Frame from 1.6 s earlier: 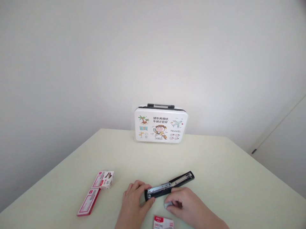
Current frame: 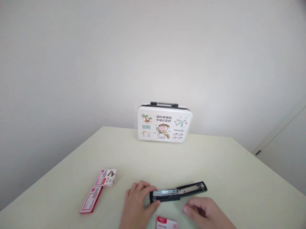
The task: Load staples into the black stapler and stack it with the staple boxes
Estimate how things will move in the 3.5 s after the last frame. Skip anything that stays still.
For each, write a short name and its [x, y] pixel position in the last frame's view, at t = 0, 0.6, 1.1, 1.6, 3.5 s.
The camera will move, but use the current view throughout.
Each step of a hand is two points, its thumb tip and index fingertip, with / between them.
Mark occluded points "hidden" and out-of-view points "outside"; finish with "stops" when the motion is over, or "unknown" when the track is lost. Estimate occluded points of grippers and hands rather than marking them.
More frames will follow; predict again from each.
black stapler: [177, 193] [164, 192] [172, 187] [169, 197] [171, 201]
red and white staple box with staple picture: [167, 224] [167, 224] [163, 214] [159, 206] [205, 199]
small pink-bordered staple box: [101, 177] [101, 177] [101, 177] [101, 177] [96, 190]
left hand: [156, 203]/[159, 192] [156, 202]/[159, 191] outside [153, 219]/[160, 186] [96, 197]/[98, 180]
right hand: [183, 206]/[182, 213] [171, 196]/[170, 193] [172, 188]/[172, 182] [170, 195]/[166, 187] [171, 200]/[167, 193]

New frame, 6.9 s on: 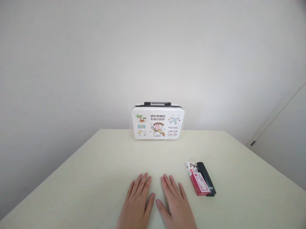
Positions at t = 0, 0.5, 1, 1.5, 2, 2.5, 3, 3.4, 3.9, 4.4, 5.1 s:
black stapler: [207, 178] [207, 178] [207, 178] [207, 178] [207, 178] [207, 178] [207, 178] [207, 178] [207, 178] [205, 178] [163, 191]
pink-bordered staple box: [197, 185] [197, 185] [197, 185] [197, 185] [197, 185] [197, 185] [197, 185] [197, 185] [197, 185] [197, 185] [168, 185]
small pink-bordered staple box: [201, 183] [201, 183] [201, 183] [201, 183] [201, 183] [201, 183] [201, 183] [201, 183] [201, 183] [201, 183] [153, 196]
small white box with stapler picture: [191, 168] [191, 168] [191, 168] [191, 168] [191, 168] [191, 168] [191, 168] [191, 168] [191, 168] [191, 168] [154, 176]
left hand: [151, 197]/[152, 179] [152, 196]/[152, 178] [151, 196]/[152, 178] [151, 196]/[152, 178] [151, 196]/[152, 178] [151, 196]/[152, 178] [151, 196]/[152, 178] [151, 196]/[152, 178] [151, 197]/[152, 179] [180, 186]/[179, 180] [149, 174]/[151, 186]

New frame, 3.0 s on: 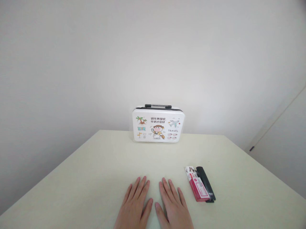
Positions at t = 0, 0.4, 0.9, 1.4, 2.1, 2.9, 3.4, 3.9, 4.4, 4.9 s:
black stapler: [206, 184] [206, 184] [206, 184] [205, 184] [161, 196] [167, 192] [169, 195] [172, 197] [157, 193] [168, 192]
red and white staple box with staple picture: [196, 195] [196, 195] [196, 195] [196, 195] [196, 195] [196, 195] [196, 195] [149, 210] [161, 225] [160, 222]
pink-bordered staple box: [195, 191] [195, 191] [195, 191] [195, 191] [167, 190] [132, 190] [124, 194] [120, 197] stops
small pink-bordered staple box: [200, 188] [200, 188] [200, 188] [200, 188] [152, 201] [133, 182] [141, 178] stops
small white box with stapler picture: [190, 172] [190, 172] [190, 172] [190, 172] [153, 181] [152, 177] stops
left hand: [150, 201]/[151, 182] [149, 201]/[151, 182] [150, 201]/[151, 183] [180, 191]/[178, 185] [148, 178]/[150, 190] [130, 177]/[131, 176] [133, 197]/[139, 188] [150, 215]/[149, 200] [150, 227]/[150, 201] outside/[148, 214]
right hand: [157, 203]/[159, 183] [157, 203]/[159, 183] [157, 203]/[159, 182] [210, 178]/[205, 170] [162, 189]/[158, 184] [169, 187]/[167, 180] [166, 195]/[170, 180] [174, 202]/[169, 189] [165, 179]/[163, 177] [182, 203]/[181, 218]

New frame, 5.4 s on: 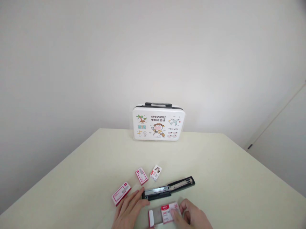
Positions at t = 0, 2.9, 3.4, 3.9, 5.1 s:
black stapler: [168, 189] [154, 189] [164, 187] [166, 169] [144, 196]
red and white staple box with staple picture: [166, 214] hidden [130, 204] [151, 195] [134, 199]
pink-bordered staple box: [121, 193] [121, 193] [125, 192] [144, 191] hidden
small pink-bordered staple box: [142, 176] [142, 176] [142, 176] [142, 175] [130, 177]
small white box with stapler picture: [156, 172] [156, 172] [156, 172] [156, 172] [137, 180]
right hand: [172, 206]/[178, 212] [158, 195]/[157, 191] [167, 191]/[167, 190] [167, 171]/[168, 170] [143, 188]/[145, 192]

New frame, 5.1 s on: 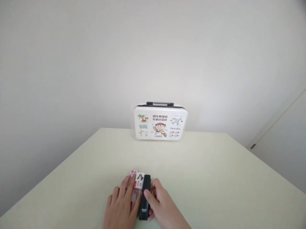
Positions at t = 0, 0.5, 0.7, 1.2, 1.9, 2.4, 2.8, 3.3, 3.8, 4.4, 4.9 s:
black stapler: [145, 197] [105, 193] stops
red and white staple box with staple picture: [135, 200] [96, 197] [94, 200] stops
small pink-bordered staple box: [132, 177] [96, 177] stops
small white box with stapler picture: [139, 181] [102, 179] stops
left hand: [134, 194]/[136, 177] [96, 194]/[100, 181] [86, 193]/[92, 179] [159, 200]/[158, 181] [158, 203]/[158, 182] [158, 202]/[158, 182] [158, 202]/[157, 182] [158, 201]/[157, 181] [158, 201]/[156, 181] [158, 201]/[157, 181] [155, 200]/[156, 181]
right hand: [144, 189]/[147, 192] [105, 188]/[109, 186] [117, 181]/[119, 179] [173, 198]/[171, 181] stops

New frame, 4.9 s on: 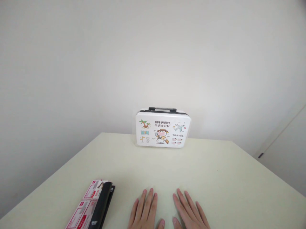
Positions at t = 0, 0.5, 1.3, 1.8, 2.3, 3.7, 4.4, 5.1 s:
black stapler: [102, 205] [102, 205] [102, 205] [96, 211] [156, 197] [171, 194] stops
red and white staple box with staple picture: [87, 215] [87, 215] [87, 215] [87, 215] [87, 215] outside [161, 227] [172, 227]
left hand: [155, 216]/[157, 194] [156, 218]/[157, 195] [160, 221]/[159, 195] unknown

